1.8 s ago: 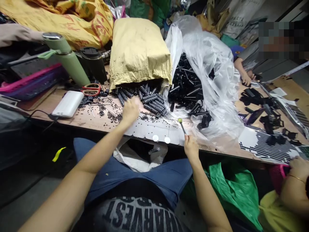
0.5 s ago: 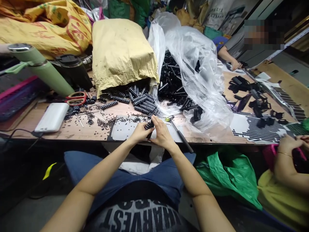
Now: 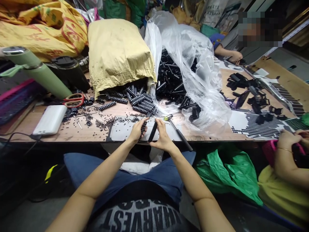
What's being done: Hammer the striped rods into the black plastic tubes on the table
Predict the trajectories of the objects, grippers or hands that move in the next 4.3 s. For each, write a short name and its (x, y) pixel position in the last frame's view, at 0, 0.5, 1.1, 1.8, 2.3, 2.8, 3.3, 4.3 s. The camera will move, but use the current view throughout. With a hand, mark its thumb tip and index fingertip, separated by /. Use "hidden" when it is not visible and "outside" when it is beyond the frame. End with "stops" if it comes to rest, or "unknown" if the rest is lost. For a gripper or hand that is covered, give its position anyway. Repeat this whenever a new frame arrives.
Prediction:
small hammer with yellow-green head: (179, 132) (179, 132) (179, 132) (167, 137) (151, 137) (175, 123) (177, 126) (182, 131)
striped rod: (143, 128) (145, 135) (151, 131) (148, 129) (147, 136) (146, 145) hidden hidden
black plastic tube: (153, 131) (149, 134) (153, 130) (153, 128) (150, 135) (146, 143) hidden hidden
striped rod: hidden hidden hidden hidden hidden hidden (116, 104) (146, 127)
black plastic tube: hidden hidden hidden hidden hidden hidden (167, 103) (156, 125)
left hand: (146, 119)/(149, 118) (150, 118)/(151, 124) (154, 124)/(155, 124) (148, 131)/(154, 127) (157, 139)/(157, 127) (144, 127)/(145, 122) (121, 104)/(119, 104) (152, 118)/(152, 119)
right hand: (150, 142)/(155, 119) (144, 148)/(150, 120) (147, 140)/(153, 120) (174, 138)/(172, 140) (154, 141)/(152, 142) (176, 125)/(176, 128) (165, 105)/(165, 103) (151, 137)/(157, 111)

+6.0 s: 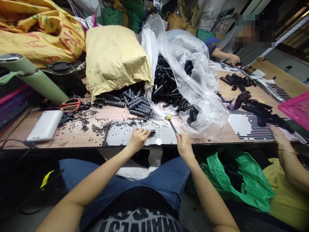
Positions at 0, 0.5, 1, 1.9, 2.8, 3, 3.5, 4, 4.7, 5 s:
small hammer with yellow-green head: (176, 133) (162, 140) (172, 132) hidden (177, 134) stops
black plastic tube: (151, 132) (140, 133) (150, 138) hidden hidden hidden hidden hidden hidden hidden
striped rod: hidden hidden hidden (131, 130) hidden hidden (77, 142) (70, 136) (69, 118) (64, 125)
left hand: (146, 134)/(151, 130) (158, 145)/(154, 130) (148, 135)/(149, 133) (128, 133)/(128, 131) (134, 120)/(133, 116) (124, 125)/(125, 120) (72, 132)/(78, 133) (72, 131)/(74, 131) (72, 117)/(67, 115) (85, 118)/(83, 114)
right hand: (177, 135)/(176, 137) (162, 145)/(159, 144) (173, 135)/(174, 138) (165, 104)/(162, 103) (140, 112)/(139, 111) (129, 110)/(128, 109) (80, 107)/(82, 108) (65, 115)/(68, 114) (147, 99)/(146, 100) (148, 103)/(149, 101)

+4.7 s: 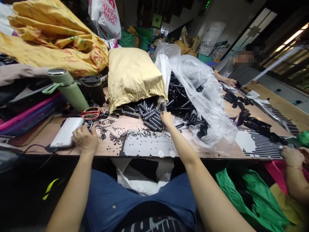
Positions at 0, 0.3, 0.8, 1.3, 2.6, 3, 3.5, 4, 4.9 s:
striped rod: (90, 127) (85, 133) stops
striped rod: hidden (108, 135) (150, 133) (155, 138) hidden (166, 152) (168, 153) (169, 152) (163, 150)
black plastic tube: hidden hidden hidden hidden (179, 144) (174, 154) (174, 154) (171, 151) (165, 150)
left hand: (94, 127)/(88, 124) (109, 128)/(106, 125) (155, 134)/(151, 129) (158, 139)/(156, 134) unknown
right hand: (160, 113)/(159, 113) (163, 117)/(163, 115) (166, 123)/(165, 121) (170, 108)/(167, 107) (172, 149)/(179, 136) (167, 168)/(177, 139) (167, 169)/(176, 139) (166, 166)/(174, 140) (197, 145)/(207, 137)

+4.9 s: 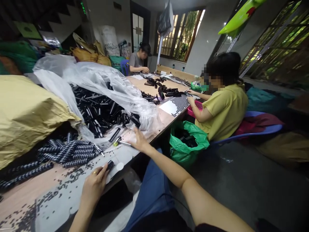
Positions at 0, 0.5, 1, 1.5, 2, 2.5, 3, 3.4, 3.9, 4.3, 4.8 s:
small hammer with yellow-green head: (130, 145) (132, 146) (121, 160) (106, 182) (105, 181) (130, 144) (134, 146) stops
striped rod: (106, 169) (104, 171) (100, 167) (102, 171) (101, 172) (111, 186) hidden hidden hidden hidden hidden
black plastic tube: (110, 166) (108, 166) (105, 163) (107, 166) (108, 167) (115, 182) hidden hidden hidden hidden hidden
striped rod: hidden hidden hidden hidden hidden hidden hidden hidden (80, 180) (83, 173) (77, 182)
black plastic tube: hidden hidden hidden hidden hidden hidden hidden hidden (97, 143) (95, 169) (95, 177)
left hand: (106, 171)/(108, 163) (105, 170)/(107, 163) (101, 170)/(105, 161) (114, 173)/(108, 161) (113, 174)/(108, 161) (108, 194)/(115, 179) (94, 194)/(93, 181) (98, 161)/(103, 152) (83, 164)/(86, 164) (91, 165)/(88, 164) (68, 171)/(79, 165)
right hand: (129, 138)/(135, 124) (129, 149)/(131, 144) (126, 160)/(128, 164) (107, 181)/(113, 183) (105, 182)/(112, 181) (124, 146)/(126, 144) (94, 157)/(97, 152) (104, 157)/(107, 157) (100, 151)/(100, 150) (100, 181)/(84, 158) (98, 199)/(86, 161)

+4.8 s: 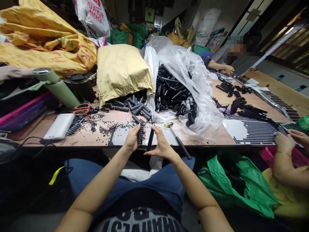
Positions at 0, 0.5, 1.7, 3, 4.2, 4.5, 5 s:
small hammer with yellow-green head: (178, 140) (178, 140) (177, 137) (176, 132) (178, 136) stops
striped rod: (141, 134) (142, 140) (147, 135) (147, 156) hidden hidden hidden
black plastic tube: (150, 140) (147, 140) (152, 135) (148, 155) hidden hidden hidden
black plastic tube: hidden hidden hidden hidden (148, 131) (159, 136) (147, 136)
left hand: (142, 124)/(145, 124) (144, 127)/(146, 125) (147, 137)/(153, 133) (145, 130)/(146, 127) unknown
right hand: (144, 154)/(151, 125) (141, 156)/(148, 125) (177, 137)/(179, 138) (176, 133)/(177, 136) (146, 141)/(147, 120) (155, 144)/(161, 128) (144, 150)/(149, 123)

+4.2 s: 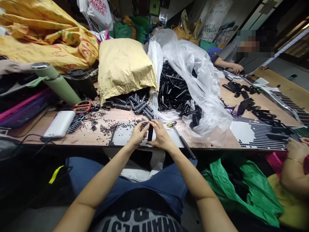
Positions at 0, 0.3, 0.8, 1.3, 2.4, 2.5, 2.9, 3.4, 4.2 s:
small hammer with yellow-green head: (182, 139) (182, 139) (182, 139) (182, 139) (173, 150) (175, 144) (161, 146) (182, 133) hidden
striped rod: hidden (141, 132) (144, 137) (147, 139) (152, 137) (149, 136) hidden hidden hidden
black plastic tube: (150, 132) (162, 137) (149, 138) (149, 138) (157, 137) (152, 136) hidden hidden hidden
right hand: (148, 142)/(149, 121) (157, 146)/(163, 128) (146, 153)/(151, 125) (144, 151)/(149, 124) (176, 153)/(174, 157) (177, 152)/(173, 154) (164, 150)/(163, 154) (182, 136)/(186, 139) (166, 108)/(162, 108)

